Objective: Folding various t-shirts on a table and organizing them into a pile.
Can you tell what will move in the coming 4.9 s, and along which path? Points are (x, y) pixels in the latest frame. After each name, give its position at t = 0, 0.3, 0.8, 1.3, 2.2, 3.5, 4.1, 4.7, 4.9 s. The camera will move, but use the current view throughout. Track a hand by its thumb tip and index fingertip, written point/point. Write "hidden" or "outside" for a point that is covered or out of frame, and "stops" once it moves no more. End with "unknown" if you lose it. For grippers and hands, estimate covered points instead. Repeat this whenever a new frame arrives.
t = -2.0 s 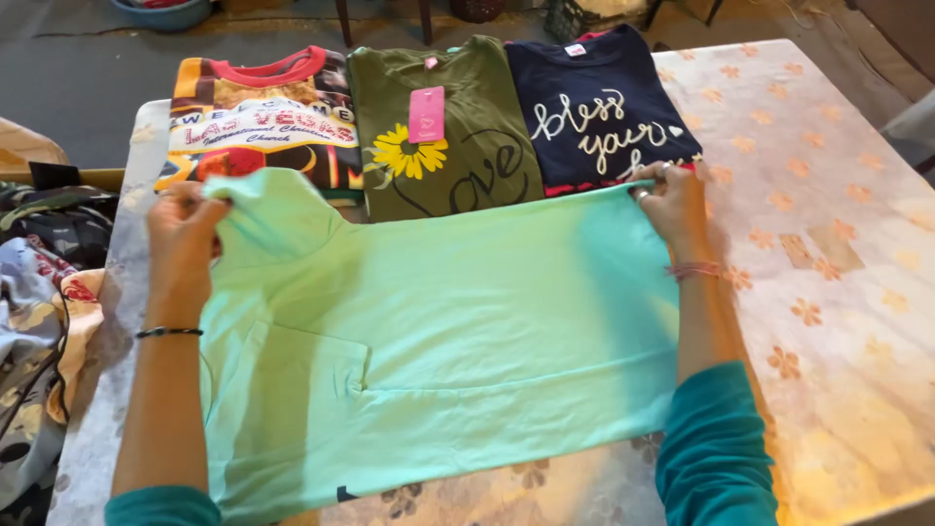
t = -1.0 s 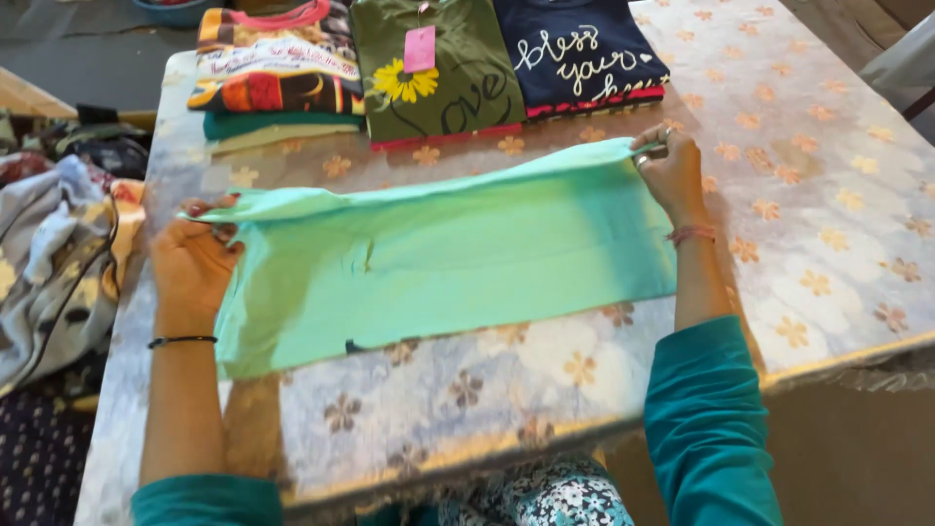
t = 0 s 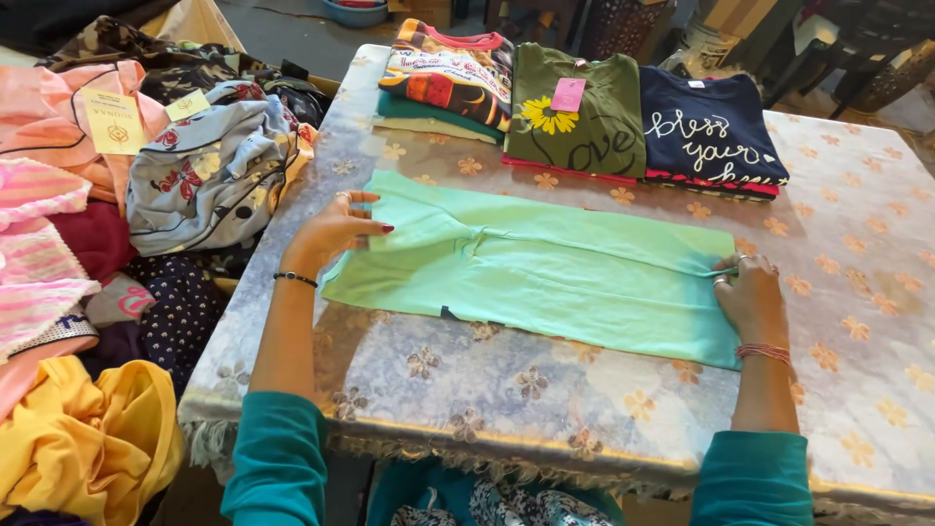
left hand: (389, 230)/(376, 199) (383, 212)/(355, 196) (440, 227)/(423, 203) (367, 163)/(362, 163) (381, 174)/(372, 171) (462, 219)/(430, 185) (483, 226)/(443, 190) (440, 210)/(398, 180) (440, 209)/(399, 179)
right hand: (721, 278)/(719, 269) (720, 278)/(717, 269) (720, 279)/(718, 270) (726, 281)/(723, 271) (731, 282)/(730, 274) (707, 264)/(753, 248) (718, 269)/(751, 267) (728, 284)/(752, 307) (731, 280)/(757, 298)

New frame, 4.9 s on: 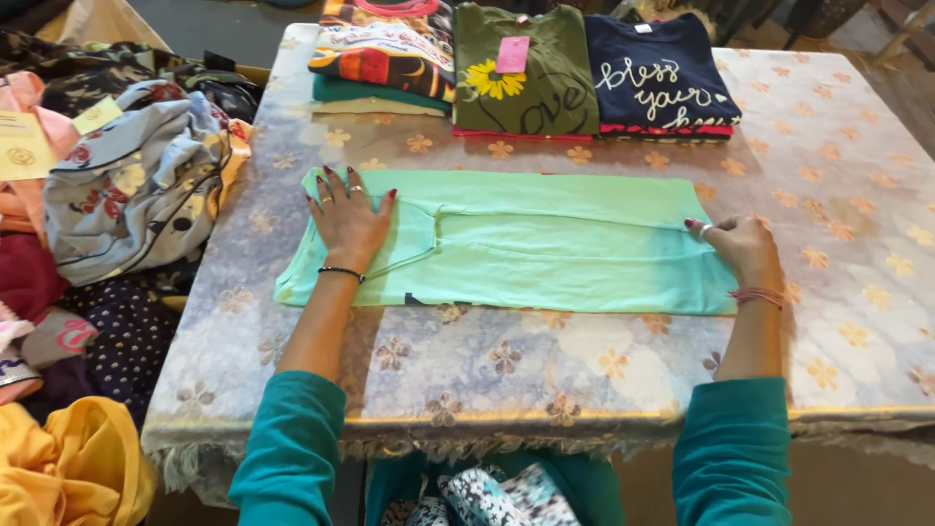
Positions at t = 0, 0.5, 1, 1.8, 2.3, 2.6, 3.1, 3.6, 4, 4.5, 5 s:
mint green "Hooray Sports" t-shirt: (508, 243) (504, 244) (504, 242) (422, 241) (423, 237) (428, 232) (422, 231) (424, 236) (431, 247) (424, 242) (425, 240)
left hand: (392, 193)/(346, 168) (396, 195)/(351, 170) (395, 194)/(352, 169) (348, 167)/(347, 181) (367, 188)/(339, 179) (366, 182)/(359, 181) (353, 186)/(353, 183) (349, 185)/(339, 199) (361, 175)/(360, 183) (345, 175)/(332, 163) (379, 163)/(348, 142)
right hand: (687, 226)/(714, 240) (690, 219)/(702, 227) (686, 222)/(692, 226) (489, 199)/(477, 186) (481, 262)/(479, 220) (481, 269)/(481, 228) (481, 260)/(478, 233) (407, 305)/(402, 261) (341, 305)/(337, 296) (329, 331)/(307, 309) (417, 301)/(408, 245)

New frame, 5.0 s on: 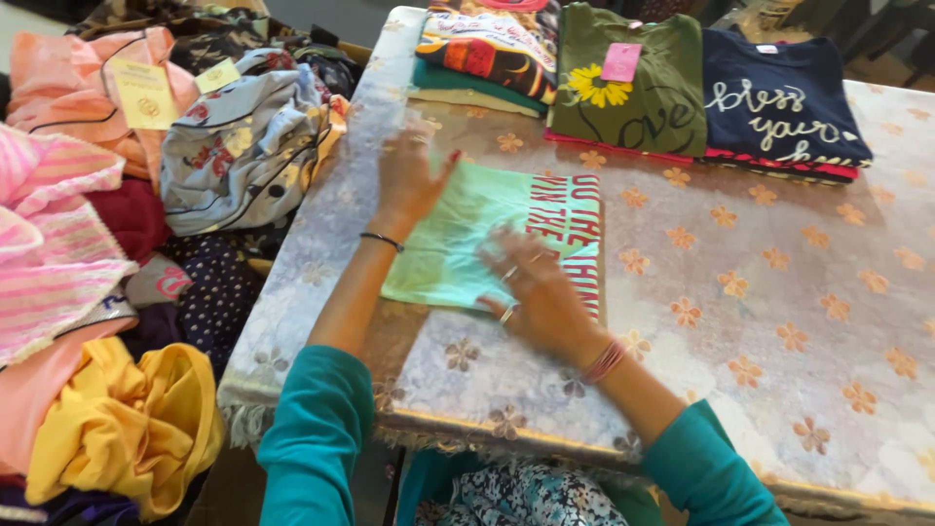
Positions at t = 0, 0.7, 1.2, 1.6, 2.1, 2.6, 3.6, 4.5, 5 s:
mint green "Hooray Sports" t-shirt: (494, 241) (499, 238) (491, 244) (495, 239) (496, 225) (589, 293) (605, 292) stops
left hand: (459, 153)/(430, 128) (447, 163)/(435, 138) (428, 159)/(398, 143) (430, 150)/(408, 140) (439, 137)/(450, 96) (461, 163)/(463, 111) (541, 209)/(529, 206) (543, 244)/(513, 255) (538, 289)/(505, 304)
right hand: (480, 304)/(480, 245) (518, 312)/(532, 249) (415, 301)/(407, 261) (401, 301)/(391, 259) (441, 287)/(429, 261) (738, 300)/(739, 262) (685, 236)/(692, 247) (670, 283)/(695, 305) (682, 307)/(696, 339)

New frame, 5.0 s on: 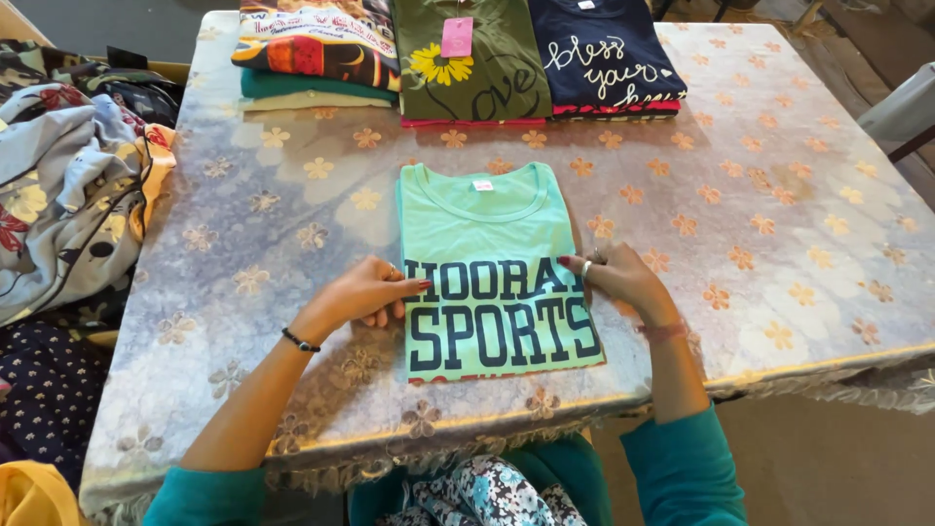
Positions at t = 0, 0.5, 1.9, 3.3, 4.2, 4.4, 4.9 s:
left hand: (426, 284)/(400, 308) (423, 350)/(400, 367) (475, 245)/(441, 199) (409, 195)/(396, 210) (406, 184)/(400, 188) (398, 187)/(392, 195) (402, 198)/(392, 210)
right hand: (563, 263)/(583, 289) (575, 308)/(588, 324) (500, 228)/(513, 181) (557, 188)/(555, 194) (559, 184)/(558, 189) (558, 184)/(559, 187) (551, 189)/(556, 197)

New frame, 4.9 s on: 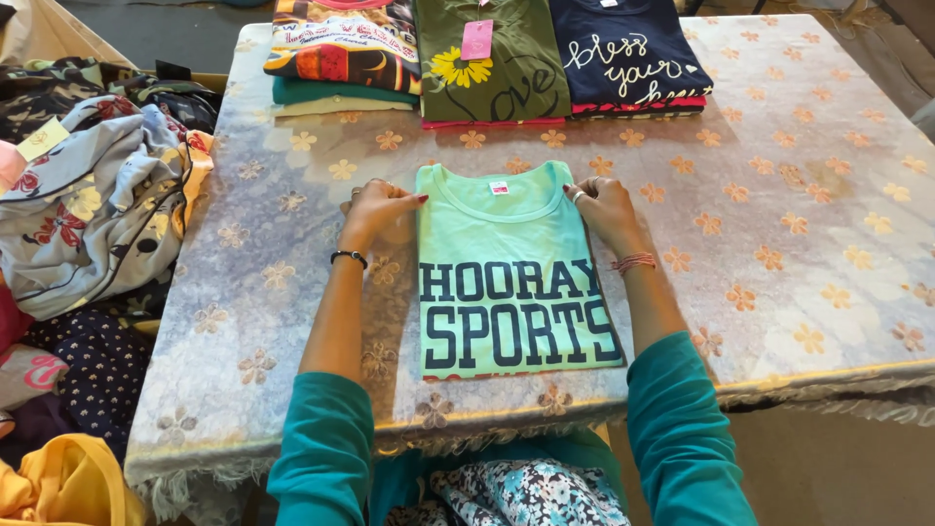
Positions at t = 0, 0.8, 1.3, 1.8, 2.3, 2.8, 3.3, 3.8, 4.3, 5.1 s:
mint green "Hooray Sports" t-shirt: (511, 270) (510, 274) (510, 274) (510, 274) (510, 274) (507, 290) (511, 271) (509, 260) (566, 190) (628, 0)
left hand: (422, 196)/(412, 208) (497, 216)/(456, 174) (490, 215)/(438, 168) (468, 323)/(434, 268) (488, 384)/(482, 319) (442, 251)/(426, 238) (429, 187)/(425, 172) (447, 248)/(449, 184) (495, 220)/(514, 162) (570, 4)/outside
right hand: (568, 188)/(574, 196) (507, 218)/(537, 167) (509, 224)/(535, 168) (562, 343)/(579, 284) (566, 361)/(579, 302) (560, 246)/(574, 244) (565, 190)/(562, 195) (558, 240)/(549, 201) (631, 236)/(649, 188) (674, 0)/outside

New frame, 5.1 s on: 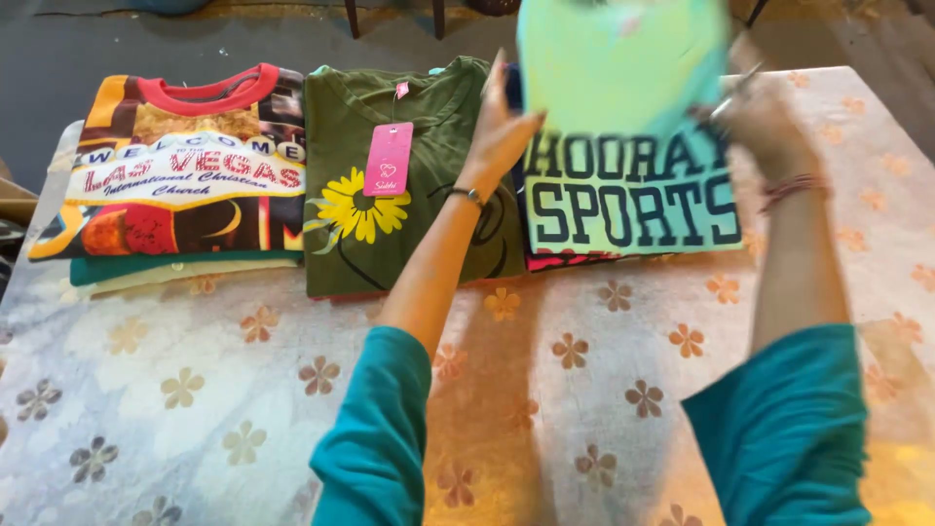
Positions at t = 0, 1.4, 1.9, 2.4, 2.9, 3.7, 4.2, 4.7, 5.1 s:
mint green "Hooray Sports" t-shirt: (628, 124) (608, 135) (603, 131) (602, 130) (604, 135) (595, 96) stops
left hand: (543, 116)/(501, 56) (515, 86)/(512, 49) (504, 67)/(504, 28) (540, 141)/(490, 99) (537, 219)/(494, 168) (520, 289)/(496, 240) (249, 511)/(210, 481) outside outside
right hand: (696, 117)/(716, 52) (703, 177)/(688, 147) (694, 174)/(683, 145) (695, 174)/(689, 148) (699, 192)/(702, 158) (705, 246)/(721, 223) (563, 333)/(574, 290) (559, 327)/(568, 290) (560, 323)/(569, 286)

